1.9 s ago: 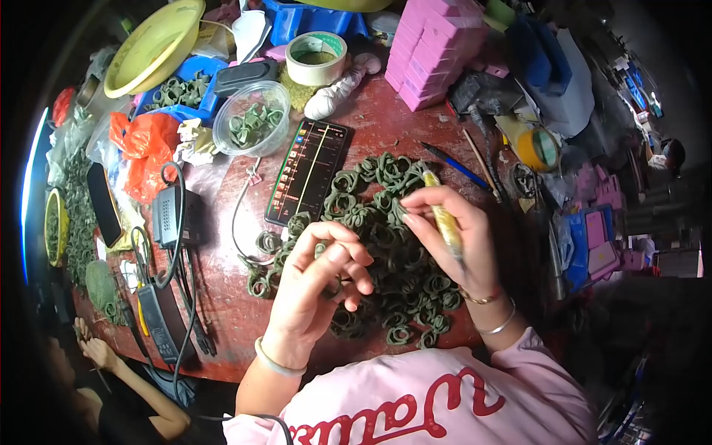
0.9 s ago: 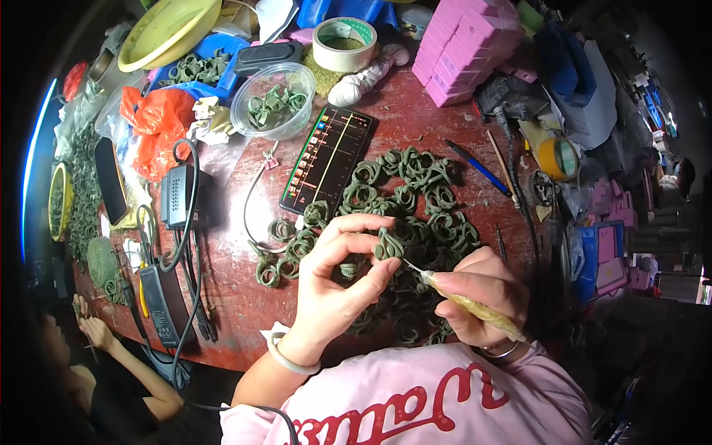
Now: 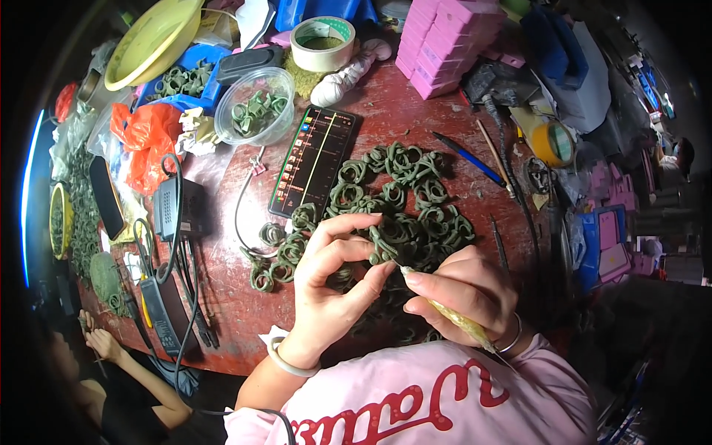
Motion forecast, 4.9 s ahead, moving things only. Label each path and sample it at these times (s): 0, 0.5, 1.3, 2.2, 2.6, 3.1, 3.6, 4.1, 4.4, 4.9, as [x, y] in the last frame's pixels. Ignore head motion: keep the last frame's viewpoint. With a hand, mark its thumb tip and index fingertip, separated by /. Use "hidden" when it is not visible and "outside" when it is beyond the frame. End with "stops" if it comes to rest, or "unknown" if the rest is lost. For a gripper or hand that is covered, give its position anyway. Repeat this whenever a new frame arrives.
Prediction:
yellow-handled carving tool: [458, 320] [466, 311] [444, 319] [450, 317] [449, 316] [435, 319] [436, 319] [463, 316] [447, 318] [444, 325]
left hand: [386, 269]/[376, 257] [383, 262]/[381, 245] [383, 270]/[384, 255] [382, 265]/[378, 244] [382, 266]/[377, 245] [382, 266]/[374, 249] [384, 267]/[377, 248] [384, 263]/[380, 242] [384, 265]/[381, 251] [388, 275]/[385, 261]
right hand: [406, 307]/[415, 280] [412, 309]/[426, 285] [402, 311]/[395, 296] [411, 297]/[412, 280] [403, 302]/[412, 277] [397, 303]/[396, 282] [398, 304]/[401, 276] [417, 310]/[424, 286] [403, 308]/[406, 287] [397, 314]/[397, 293]

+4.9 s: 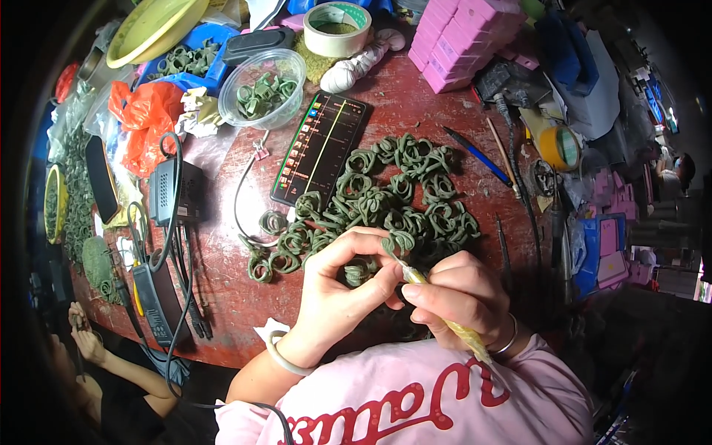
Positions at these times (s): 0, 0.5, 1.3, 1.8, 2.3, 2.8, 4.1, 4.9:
yellow-handled carving tool: [454, 324] [459, 316] [447, 318] [450, 316] [470, 316] [493, 303] [508, 283] [509, 287]
green wax ring: [398, 243] [387, 237] [392, 236] [395, 239] [378, 248] [388, 257] [414, 280] [406, 275]
green wax ring: [357, 273] [351, 266] [349, 265] [351, 268] [357, 267] [365, 271] [371, 280] hidden
left hand: [396, 270]/[392, 255] [389, 256]/[386, 248] [387, 260]/[389, 249] [391, 261]/[391, 250] [395, 263]/[378, 232] [403, 273]/[393, 259] [402, 281]/[407, 284] [392, 271]/[401, 273]
right hand: [404, 311]/[409, 289] [415, 309]/[422, 282] [407, 302]/[404, 281] [412, 294]/[413, 277] [416, 304]/[430, 280] [436, 306]/[442, 279] [455, 307]/[449, 283] [449, 303]/[452, 273]

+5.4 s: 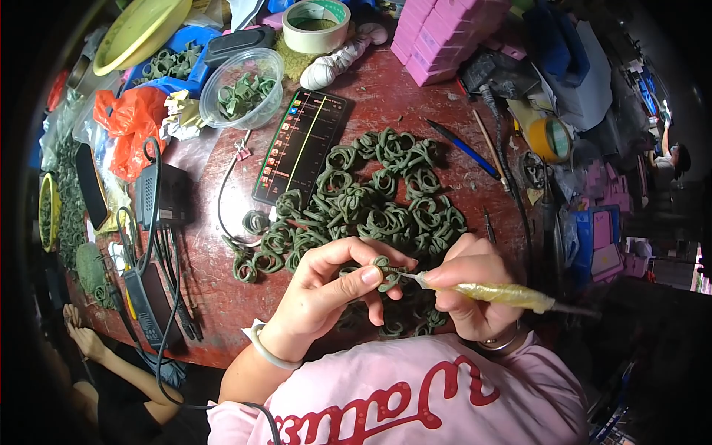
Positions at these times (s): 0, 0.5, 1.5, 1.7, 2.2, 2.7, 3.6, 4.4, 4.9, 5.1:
yellow-handled carving tool: [494, 293] [493, 289] [495, 272] [493, 271] [503, 256] [493, 296] [454, 323] [462, 313] [476, 317] [466, 315]
green wax ring: [388, 274] [388, 280] [393, 279] [398, 286] [394, 280] [387, 261] [383, 255] [376, 248] [377, 252] [384, 258]
left hand: [372, 269]/[382, 271] [373, 275]/[381, 281] [374, 268]/[391, 282] [383, 281]/[401, 284] [380, 279]/[395, 278] [387, 284]/[387, 262] [384, 275]/[384, 262] [380, 268]/[365, 258] [385, 272]/[374, 260] [390, 278]/[378, 266]
right hand: [425, 306]/[433, 276] [430, 307]/[433, 281] [451, 294]/[440, 270] [445, 295]/[434, 278] [484, 276]/[461, 261] [426, 305]/[433, 273] [399, 306]/[414, 287] [406, 302]/[426, 274] [408, 316]/[437, 279] [403, 308]/[426, 275]

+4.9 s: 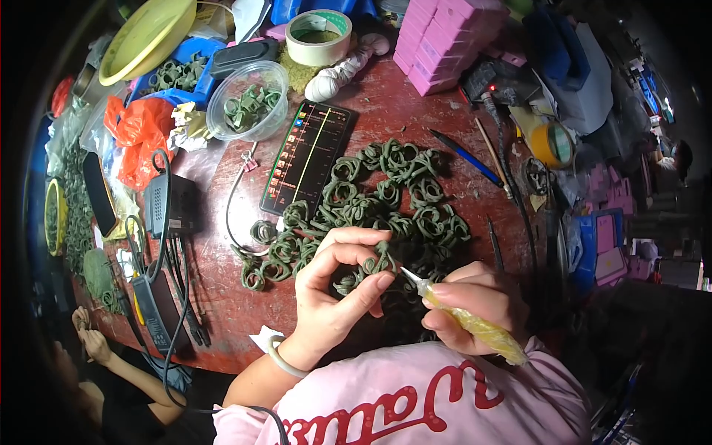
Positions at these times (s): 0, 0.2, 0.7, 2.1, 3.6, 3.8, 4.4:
yellow-handled carving tool: [476, 323] [467, 321] [482, 313] [487, 304] [490, 287] [492, 283] [497, 278]
green wax ring: [380, 260] [388, 266] [388, 266] [398, 285] stops
left hand: [389, 279]/[377, 269] [394, 286]/[382, 274] [391, 283]/[388, 271] [374, 272]/[384, 282] stops
right hand: [411, 322]/[437, 286] [405, 315]/[427, 283] [414, 313]/[435, 279] [423, 319]/[431, 289] [432, 312]/[435, 283] [435, 309]/[436, 280] [446, 304]/[445, 278]

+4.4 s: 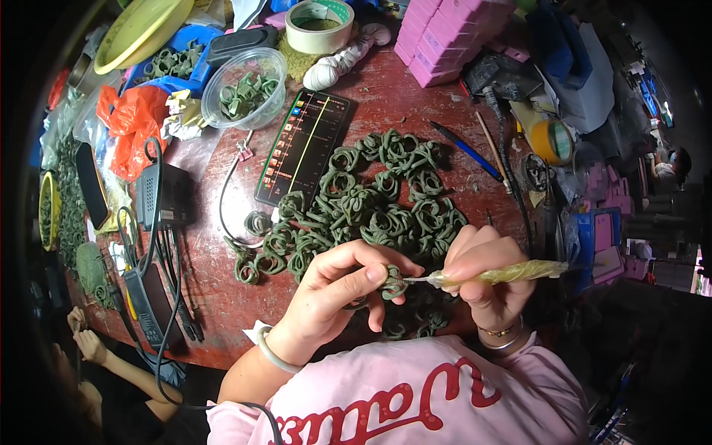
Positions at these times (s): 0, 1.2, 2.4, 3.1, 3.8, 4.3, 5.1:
yellow-handled carving tool: [501, 274] [487, 280] [506, 267] [501, 284] [510, 305] [482, 292] [494, 293]
green wax ring: [394, 281] [386, 272] [401, 259] [400, 259] [401, 261] [390, 270] [384, 266]
left hand: [376, 268]/[387, 280] [369, 257]/[382, 258] [390, 268]/[391, 253] [389, 267]/[390, 252] [386, 266]/[388, 250] [370, 264]/[374, 257] [366, 254]/[370, 253]
right hand: [449, 299]/[448, 273] [435, 284]/[447, 255] [454, 268]/[458, 252] [444, 281]/[449, 263] [458, 311]/[469, 272] [420, 304]/[431, 262] [433, 298]/[446, 265]

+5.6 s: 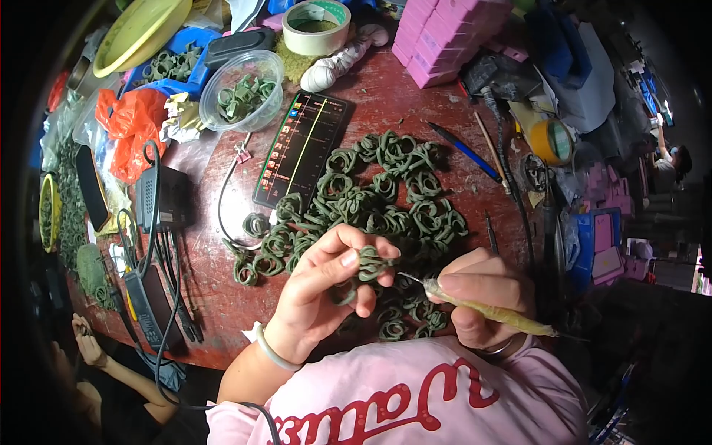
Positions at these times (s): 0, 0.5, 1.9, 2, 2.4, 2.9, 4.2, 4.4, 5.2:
yellow-handled carving tool: [493, 313] [486, 308] [479, 261] [479, 259] [475, 261] [470, 261] [473, 261] [474, 261] [481, 261]
green wax ring: [373, 264] [376, 270] [356, 223] [357, 223] [358, 225] [352, 222] stops
green wax ring: [343, 293] [343, 294] [315, 256] [317, 258] [318, 263] [315, 262] stops
black soldering iron: [553, 238] [553, 238] [442, 246] [442, 244] [436, 248] [430, 248] [435, 245] [436, 244] [442, 249]
left hand: [349, 254]/[361, 250] [357, 257]/[363, 254] [359, 245]/[355, 231] stops
right hand: [425, 321]/[443, 282] [422, 301]/[425, 281] [434, 262]/[453, 230] [431, 260]/[450, 229] [428, 262]/[445, 233] [424, 261]/[443, 233] [427, 258]/[447, 233] [427, 258]/[447, 233] [432, 264]/[454, 233]

